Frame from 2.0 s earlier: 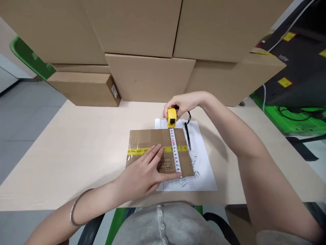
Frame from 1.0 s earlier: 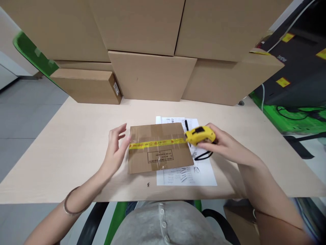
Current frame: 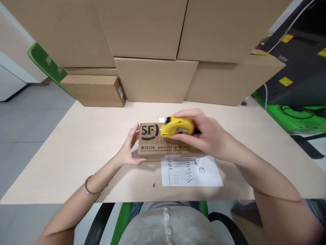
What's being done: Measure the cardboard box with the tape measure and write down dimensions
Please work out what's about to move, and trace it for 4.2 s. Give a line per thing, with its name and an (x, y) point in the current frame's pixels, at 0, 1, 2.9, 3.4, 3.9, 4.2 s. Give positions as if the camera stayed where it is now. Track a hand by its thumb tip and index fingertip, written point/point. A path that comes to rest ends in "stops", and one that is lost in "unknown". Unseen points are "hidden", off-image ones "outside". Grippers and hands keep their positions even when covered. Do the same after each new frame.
small cardboard box with yellow tape: (171, 142) (172, 141) hidden hidden (164, 155) (164, 156)
yellow tape measure: (178, 127) (219, 128) (164, 151) stops
black pen: (194, 126) (194, 126) (194, 126) (193, 132) (217, 122) (221, 145)
left hand: (146, 162)/(137, 124) (146, 159)/(144, 134) unknown
right hand: (175, 138)/(172, 118) (221, 135)/(215, 122) (162, 155)/(161, 142) (190, 139)/(196, 145) (201, 129)/(206, 133) (197, 151)/(206, 152)

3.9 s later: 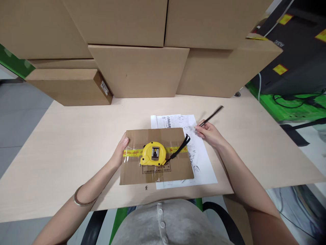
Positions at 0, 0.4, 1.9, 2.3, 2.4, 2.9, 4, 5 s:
yellow tape measure: (154, 154) (154, 154) (154, 154) (154, 154) (154, 154) (154, 154) (155, 155) (186, 143)
black pen: (209, 118) (214, 143) (222, 173) (223, 171) (224, 170) (230, 158) (180, 126) (180, 126)
right hand: (194, 125)/(199, 129) (190, 149)/(199, 149) (195, 157)/(203, 168) (195, 158)/(202, 168) (196, 157)/(203, 168) (205, 153)/(212, 166) (150, 170)/(152, 144) (189, 149)/(178, 138)

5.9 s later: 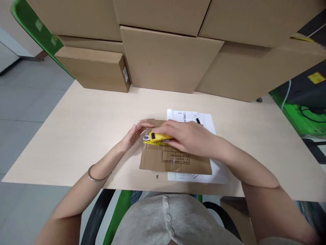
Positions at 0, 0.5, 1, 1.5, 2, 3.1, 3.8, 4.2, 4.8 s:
small cardboard box with yellow tape: (175, 148) (175, 145) (175, 145) (175, 145) (175, 145) (182, 140) (176, 137) (181, 134) (178, 133)
yellow tape measure: (160, 138) (208, 168) (199, 150) (195, 108) (194, 117) (247, 141) (157, 124) (230, 126) (226, 131)
left hand: (134, 124)/(152, 128) (159, 149)/(167, 136) (184, 182)/(182, 169) (178, 175)/(198, 172) (176, 176)/(198, 172) (151, 142)/(147, 108) (151, 155)/(137, 119) (152, 154)/(150, 128) (151, 153)/(147, 124)
right hand: (167, 139)/(153, 134) (212, 163)/(201, 167) (210, 142)/(195, 151) (203, 107)/(191, 110) (203, 115)/(190, 119) (241, 150)/(232, 136) (159, 131)/(146, 117) (230, 134)/(223, 118) (227, 140)/(220, 121)

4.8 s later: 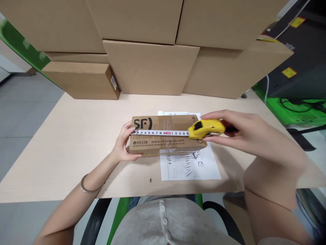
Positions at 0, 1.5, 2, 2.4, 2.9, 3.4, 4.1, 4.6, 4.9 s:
small cardboard box with yellow tape: (167, 135) (152, 139) (155, 142) (155, 143) (155, 146) stops
yellow tape measure: (207, 129) (156, 138) stops
black pen: hidden (191, 129) (182, 118) (213, 136) (213, 152) stops
printed white paper sheets: (188, 155) (188, 155) (183, 136) (186, 133) stops
left hand: (142, 157)/(134, 129) (132, 126)/(135, 120) (134, 128)/(136, 124) (135, 127)/(136, 124) (135, 126)/(135, 126) stops
right hand: (207, 137)/(200, 120) (191, 133)/(195, 139) (181, 124)/(181, 131) (186, 135)/(194, 136) (187, 150)/(194, 151) stops

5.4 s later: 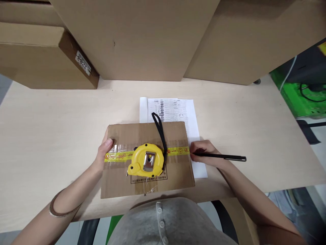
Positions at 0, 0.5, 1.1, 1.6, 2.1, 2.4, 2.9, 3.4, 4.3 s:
yellow tape measure: (147, 161) (147, 161) (147, 161) (147, 161) (146, 163) (125, 162) (125, 159) (208, 150) (103, 176)
black pen: (220, 156) (221, 157) (221, 157) (189, 132) hidden hidden hidden hidden hidden
left hand: (114, 138)/(118, 136) (114, 139)/(114, 141) (114, 138)/(114, 142) (114, 136)/(120, 131) (94, 150)/(119, 139) (85, 144)/(119, 136) (110, 154)/(121, 140) (110, 154)/(118, 139) unknown
right hand: (189, 155)/(197, 158) (190, 155)/(197, 157) (190, 155)/(199, 157) (183, 140)/(199, 149) (146, 184)/(150, 145) (125, 173)/(119, 154) (133, 162)/(109, 161) (204, 156)/(198, 147) (114, 172)/(81, 180)

